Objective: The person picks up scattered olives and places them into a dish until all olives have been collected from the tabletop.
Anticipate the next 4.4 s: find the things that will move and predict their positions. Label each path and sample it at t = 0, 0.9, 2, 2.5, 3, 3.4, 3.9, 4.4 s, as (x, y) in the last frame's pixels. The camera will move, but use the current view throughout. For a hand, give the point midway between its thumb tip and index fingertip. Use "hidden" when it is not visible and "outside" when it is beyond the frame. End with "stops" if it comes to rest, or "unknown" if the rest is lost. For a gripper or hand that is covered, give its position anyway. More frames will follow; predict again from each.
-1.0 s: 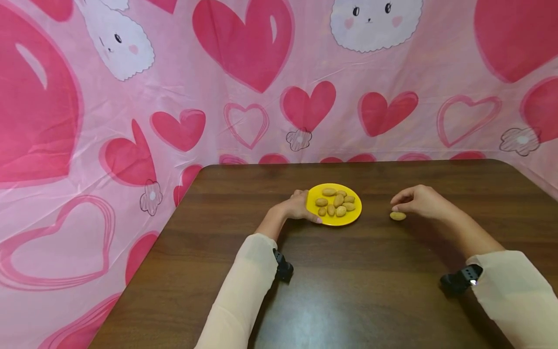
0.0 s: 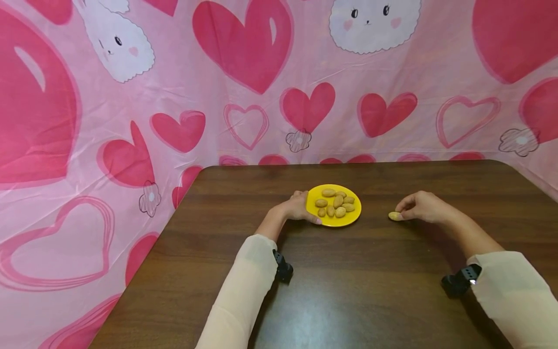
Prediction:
yellow-green olive: (396, 216) (387, 205) (356, 196) (342, 192) (327, 193) stops
right hand: (399, 218) (390, 205) (359, 197) (346, 192) (330, 192) (328, 193) stops

